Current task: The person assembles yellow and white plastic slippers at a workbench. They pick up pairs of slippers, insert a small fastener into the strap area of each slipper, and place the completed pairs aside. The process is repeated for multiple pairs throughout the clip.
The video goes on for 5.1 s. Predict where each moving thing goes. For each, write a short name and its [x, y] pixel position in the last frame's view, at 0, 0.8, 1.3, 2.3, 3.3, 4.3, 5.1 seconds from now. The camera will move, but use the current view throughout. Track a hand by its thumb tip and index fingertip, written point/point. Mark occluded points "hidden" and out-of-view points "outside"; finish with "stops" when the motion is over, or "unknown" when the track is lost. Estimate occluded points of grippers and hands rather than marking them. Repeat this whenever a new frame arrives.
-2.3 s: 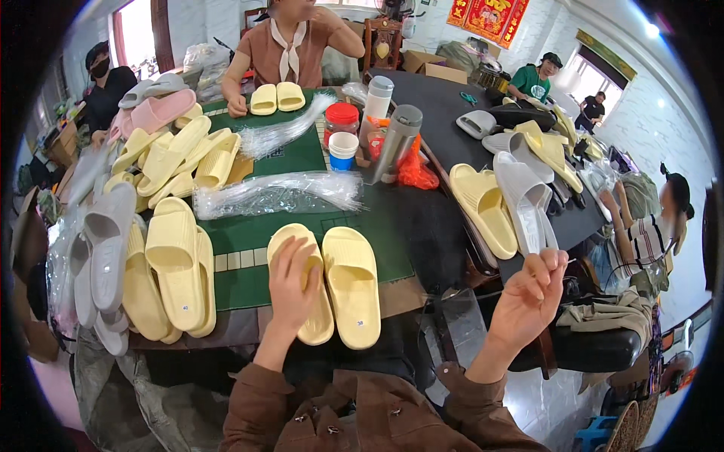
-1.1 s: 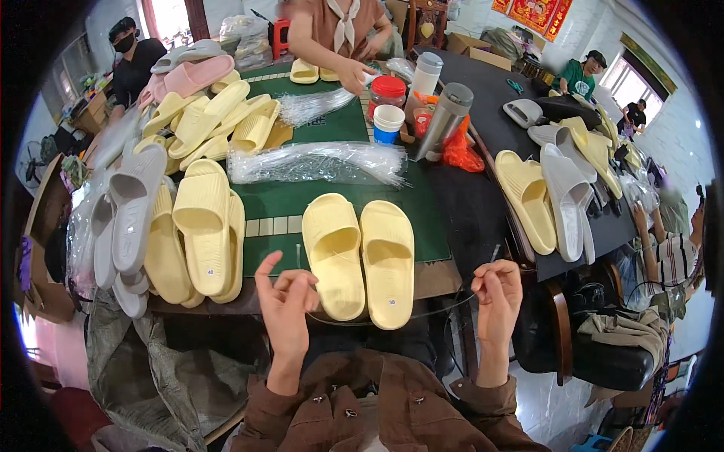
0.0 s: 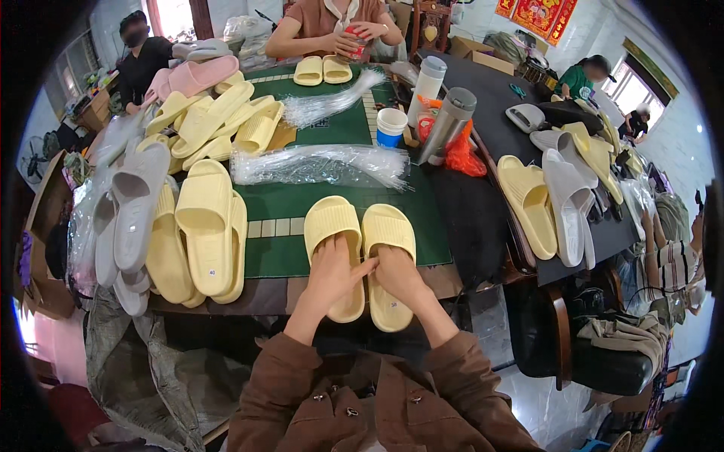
thin clear plastic loop fastener: [366, 264] [368, 260] [370, 255] [365, 211] [362, 207] [357, 192] [355, 195]
left hand: [374, 263]/[343, 233] [373, 263]/[353, 239] [369, 255]/[357, 237] [374, 252]/[356, 238] [372, 272]/[360, 246] [353, 191]/[351, 192] [353, 196]/[352, 197]
right hand: [378, 267]/[379, 259] [372, 247]/[371, 245] [375, 254]/[374, 253] [360, 196]/[365, 197] [364, 190]/[361, 193] [366, 189]/[360, 177] [361, 196]/[357, 191]

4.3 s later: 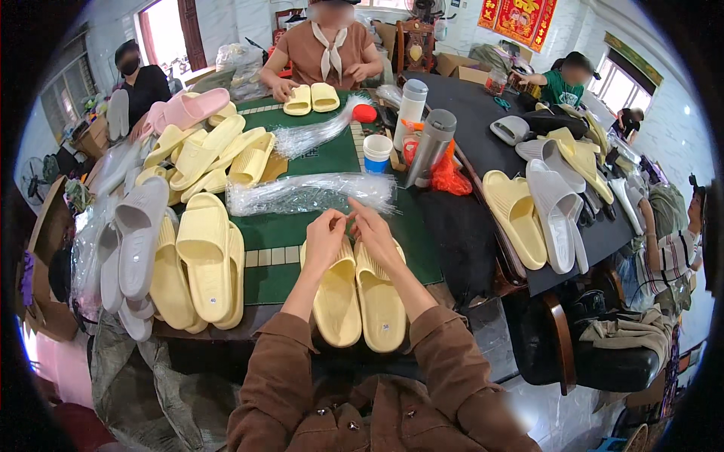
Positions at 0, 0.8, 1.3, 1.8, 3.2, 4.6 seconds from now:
thin clear plastic loop fastener: [347, 219] [345, 222] [345, 222] [347, 223] [386, 209] [380, 213]
left hand: [343, 219]/[342, 220] [343, 224]/[342, 224] [342, 225]/[341, 219] [342, 224]/[344, 216] [333, 217]/[327, 197] [361, 272]/[359, 244]
right hand: [355, 216]/[349, 204] [351, 223]/[347, 218] [352, 221]/[349, 220] [355, 217]/[350, 217] [404, 203]/[400, 199] [389, 205]/[387, 201]

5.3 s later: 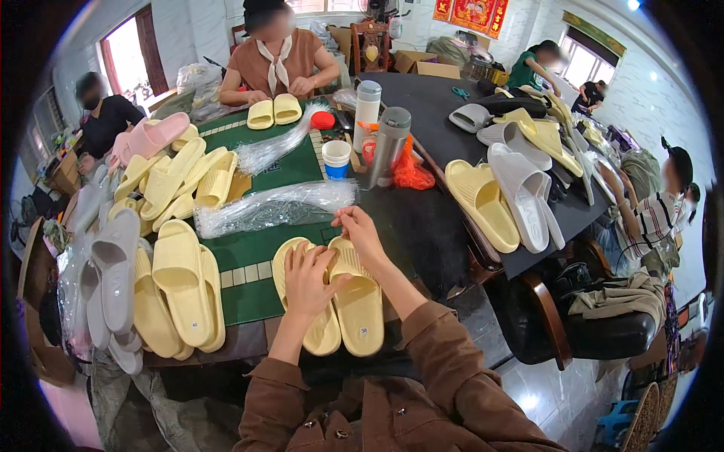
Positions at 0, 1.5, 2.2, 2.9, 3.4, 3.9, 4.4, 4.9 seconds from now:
thin clear plastic loop fastener: [337, 225] [344, 249] [349, 268] [425, 318] [353, 293] [339, 289] [333, 297] [337, 302]
left hand: [346, 277]/[332, 251] [330, 274]/[334, 249] [329, 275]/[333, 251] [333, 278]/[337, 254] [335, 277]/[338, 254] [330, 279]/[331, 257] [314, 303]/[317, 289] [324, 309]/[323, 303]
right hand: [341, 215]/[335, 216] [356, 240]/[351, 240] [356, 265]/[352, 264] [447, 338]/[441, 332] [362, 292]/[359, 284] [348, 302]/[347, 291] [345, 300]/[350, 292] [351, 307]/[351, 301]

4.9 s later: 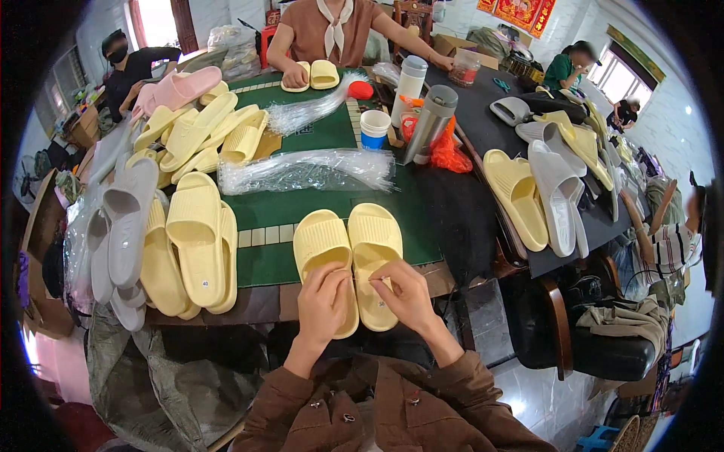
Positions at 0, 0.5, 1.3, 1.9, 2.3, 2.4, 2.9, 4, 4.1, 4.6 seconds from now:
right hand: [374, 282]/[375, 276] [374, 281]/[375, 271] [388, 269]/[387, 265] [374, 279]/[370, 272] [386, 268]/[382, 264] [382, 271]/[380, 266] [373, 278]/[375, 272] stops

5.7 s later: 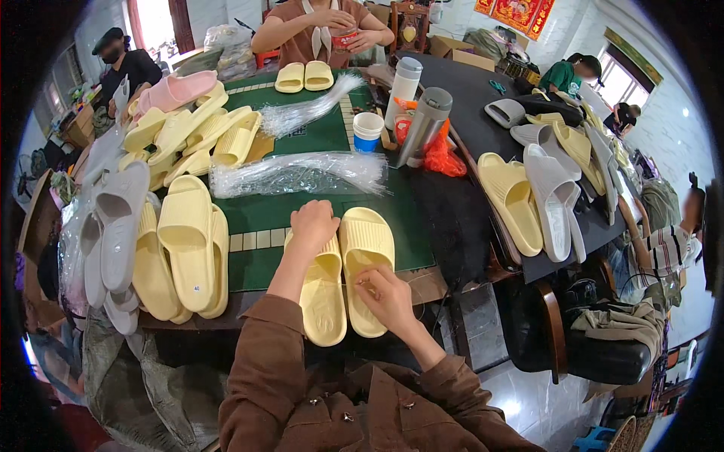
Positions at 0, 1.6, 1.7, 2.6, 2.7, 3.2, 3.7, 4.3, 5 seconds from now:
thin clear plastic loop fastener: [351, 266] [331, 205] [335, 205] [336, 205] [335, 205] [327, 206] [333, 206] stops
left hand: [335, 219]/[328, 217] [321, 201]/[320, 203] [328, 203]/[327, 206] [330, 205]/[327, 206] [331, 205]/[328, 206] [320, 205]/[319, 206] [328, 205]/[326, 210] stops
right hand: [359, 287]/[363, 281] [341, 202]/[342, 201] [339, 204]/[341, 204] [338, 207]/[339, 204] [337, 208]/[338, 205] [331, 207]/[332, 203] [338, 205]/[339, 203] stops

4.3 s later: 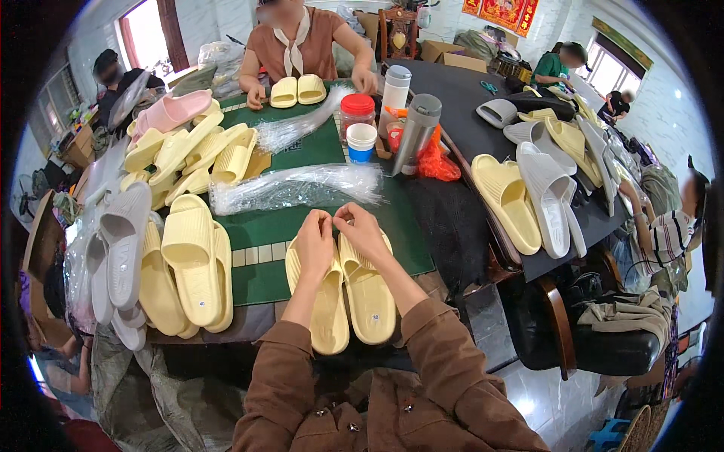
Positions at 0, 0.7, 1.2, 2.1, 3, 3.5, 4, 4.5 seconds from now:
thin clear plastic loop fastener: [333, 217] [332, 216] [332, 216] [332, 217] [333, 218] [333, 217] [340, 213] [355, 213]
right hand: [336, 218]/[338, 215] [335, 219]/[338, 216] [335, 219]/[337, 216] [336, 218]/[338, 216] [337, 219]/[337, 216] [342, 218]/[339, 215] [356, 199]/[346, 197] [385, 203]/[372, 199]

